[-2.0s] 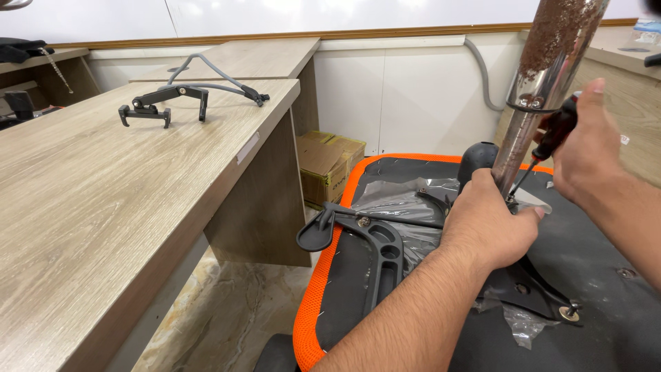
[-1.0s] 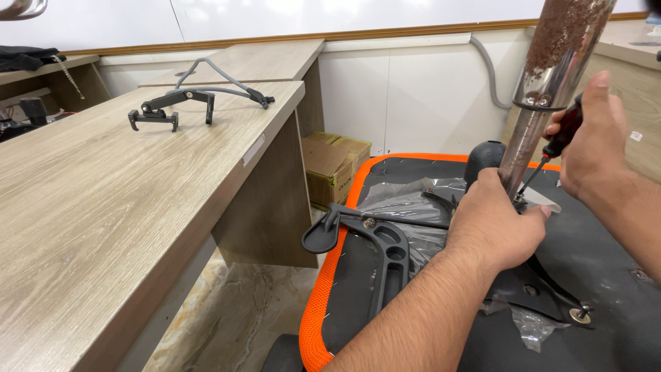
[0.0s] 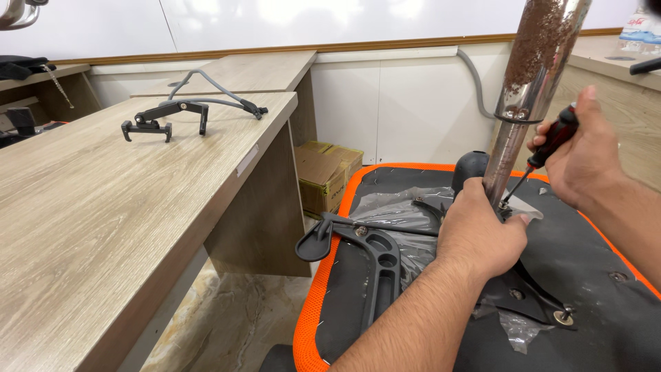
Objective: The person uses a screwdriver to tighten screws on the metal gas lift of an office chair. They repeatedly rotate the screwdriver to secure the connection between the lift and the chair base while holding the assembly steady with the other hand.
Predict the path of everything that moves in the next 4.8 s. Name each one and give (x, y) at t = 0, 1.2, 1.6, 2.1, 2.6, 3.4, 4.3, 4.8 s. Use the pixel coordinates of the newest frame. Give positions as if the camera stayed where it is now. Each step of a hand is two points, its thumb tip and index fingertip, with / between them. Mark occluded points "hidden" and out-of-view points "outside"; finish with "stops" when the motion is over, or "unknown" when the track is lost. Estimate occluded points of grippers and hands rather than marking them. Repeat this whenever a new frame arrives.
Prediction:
left hand: (526, 220)/(485, 190) (513, 225)/(485, 192) (513, 227)/(487, 192) (514, 226)/(487, 192) (493, 230)/(463, 197) (488, 239)/(453, 211) stops
right hand: (593, 90)/(565, 113) (541, 125)/(545, 117) (537, 135)/(574, 141) (536, 143)/(547, 130) (540, 136)/(549, 134) (539, 144)/(552, 127) (534, 135)/(564, 134) (522, 134)/(541, 133)

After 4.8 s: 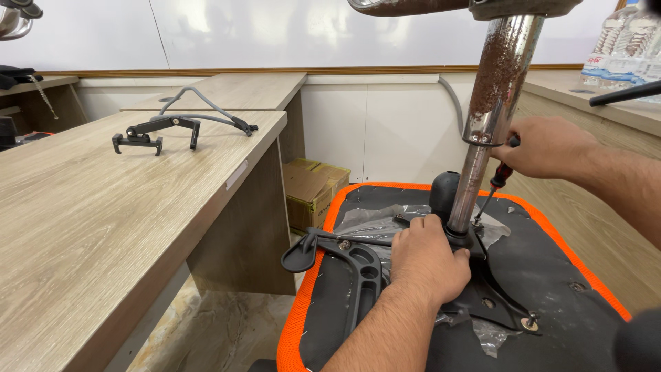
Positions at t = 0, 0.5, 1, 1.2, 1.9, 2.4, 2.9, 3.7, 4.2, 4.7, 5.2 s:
black and red screwdriver: (500, 177) (504, 176) (503, 174) (505, 176) (501, 176) (495, 177) (491, 177) (502, 177) (511, 176) (534, 192) (529, 257)
right hand: (494, 155)/(511, 155) (498, 157)/(520, 153) (503, 163)/(510, 150) (499, 155)/(523, 149) (496, 154)/(507, 150) (495, 161)/(501, 157) (494, 164)/(494, 160) (505, 159)/(513, 146) (510, 151)/(530, 148) (556, 145)/(559, 155) (502, 215)/(500, 227)

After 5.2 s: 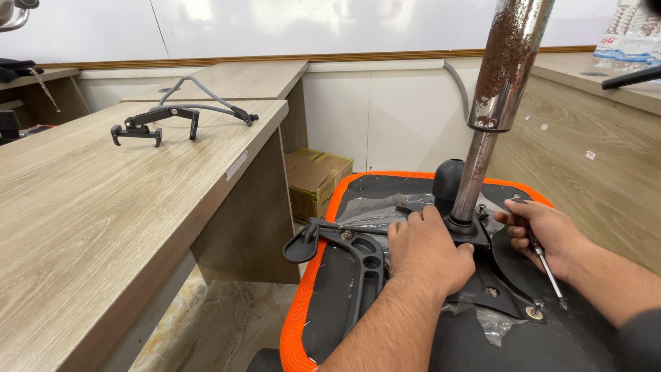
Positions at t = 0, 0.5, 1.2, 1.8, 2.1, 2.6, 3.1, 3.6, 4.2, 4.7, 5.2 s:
black and red screwdriver: (535, 246) (527, 251) (535, 241) (547, 246) (494, 196) (493, 192) stops
right hand: (508, 203)/(506, 216) (493, 212)/(497, 207) (483, 204)/(490, 208) (483, 205)/(494, 203) (482, 204)/(492, 205) (485, 202)/(487, 198) (482, 202)/(485, 195) (483, 207)/(481, 196) (480, 199)/(483, 191) (486, 205)/(484, 193) (481, 199)/(483, 194)

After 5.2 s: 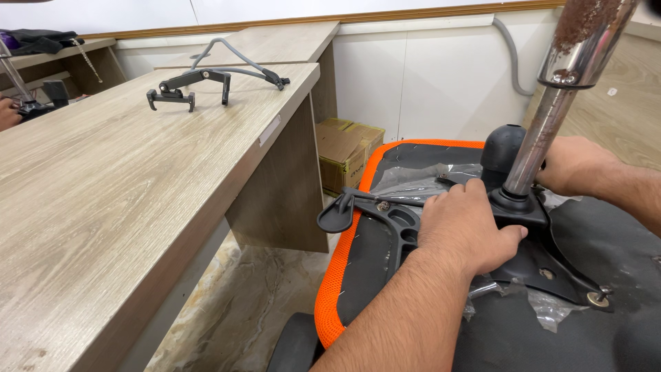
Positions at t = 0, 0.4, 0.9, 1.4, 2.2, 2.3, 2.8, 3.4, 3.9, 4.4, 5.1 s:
black and red screwdriver: (543, 164) (548, 162) (551, 168) (550, 166) (621, 222) (619, 228) (615, 257) (615, 262) (615, 264) (616, 265) (628, 218)
small dark screw: hidden hidden hidden hidden (550, 179) (545, 182) (543, 195) (531, 202) (525, 202) (526, 200) (550, 236)
left hand: (522, 234)/(474, 199) (523, 235)/(474, 198) (520, 237)/(473, 197) (517, 235)/(473, 199) (517, 234)/(474, 197) (515, 235)/(474, 198) (555, 220)/(530, 206) (530, 210)/(522, 212) (526, 211)/(518, 208) (531, 210)/(525, 203) (547, 246)/(542, 235)
right hand: (533, 174)/(535, 168) (532, 182)/(538, 170) (538, 183)/(539, 176) (537, 180)/(541, 176) (549, 171)/(554, 180) (548, 173)/(557, 183) (558, 178)/(550, 190) (553, 191)/(542, 202) (549, 196)/(538, 203) (543, 193)/(548, 202) outside

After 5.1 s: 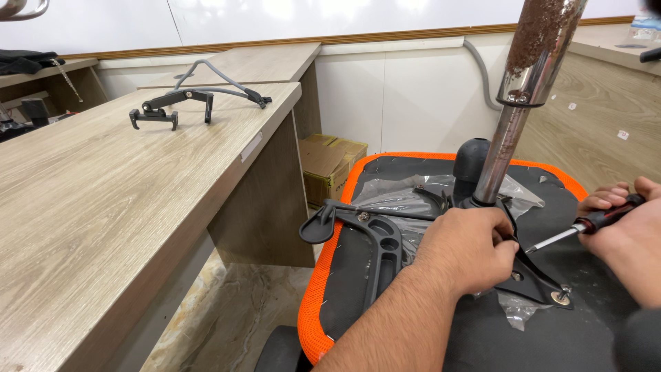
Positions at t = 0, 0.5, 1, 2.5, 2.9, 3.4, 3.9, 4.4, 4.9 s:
black and red screwdriver: (589, 222) (579, 224) (595, 222) (570, 213) (589, 217) (588, 220) (600, 207) (592, 215) (610, 202)
small dark screw: (513, 240) hidden hidden (508, 239) (500, 231) (499, 228) (497, 227) stops
left hand: (511, 249)/(507, 239) (515, 251)/(512, 243) (516, 256)/(515, 249) (509, 252)/(509, 243) (502, 242)/(499, 231) (503, 236)/(495, 228) (503, 238)/(493, 232) (506, 239)/(488, 227) (501, 235)/(489, 221)
right hand: (638, 177)/(625, 188) (632, 178)/(617, 187) (644, 191)/(627, 197) (649, 188)/(605, 192) outside/(624, 194) outside/(622, 194) outside/(631, 188) outside/(639, 179) outside/(640, 178)

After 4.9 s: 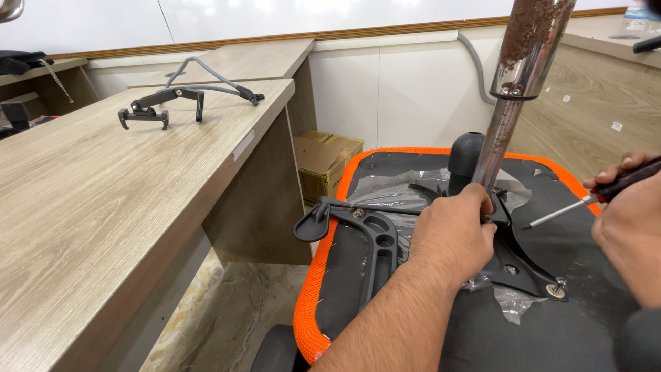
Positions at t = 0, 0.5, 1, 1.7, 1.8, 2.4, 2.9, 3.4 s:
black and red screwdriver: (603, 193) (563, 192) (526, 203) (520, 211) (519, 212) (525, 202) stops
small dark screw: (486, 219) (482, 206) (478, 199) (475, 207) (474, 207) (475, 204) stops
left hand: (495, 229)/(483, 214) (493, 215)/(481, 198) (481, 209)/(475, 192) (479, 215)/(468, 199) (481, 216)/(467, 201) (483, 212)/(475, 200) (484, 210)/(474, 200) (476, 210)/(482, 194)
right hand: outside/(633, 169) (512, 174)/(532, 191) (484, 209)/(485, 197) (484, 219)/(484, 205) (482, 218)/(483, 205) (486, 209)/(490, 203) stops

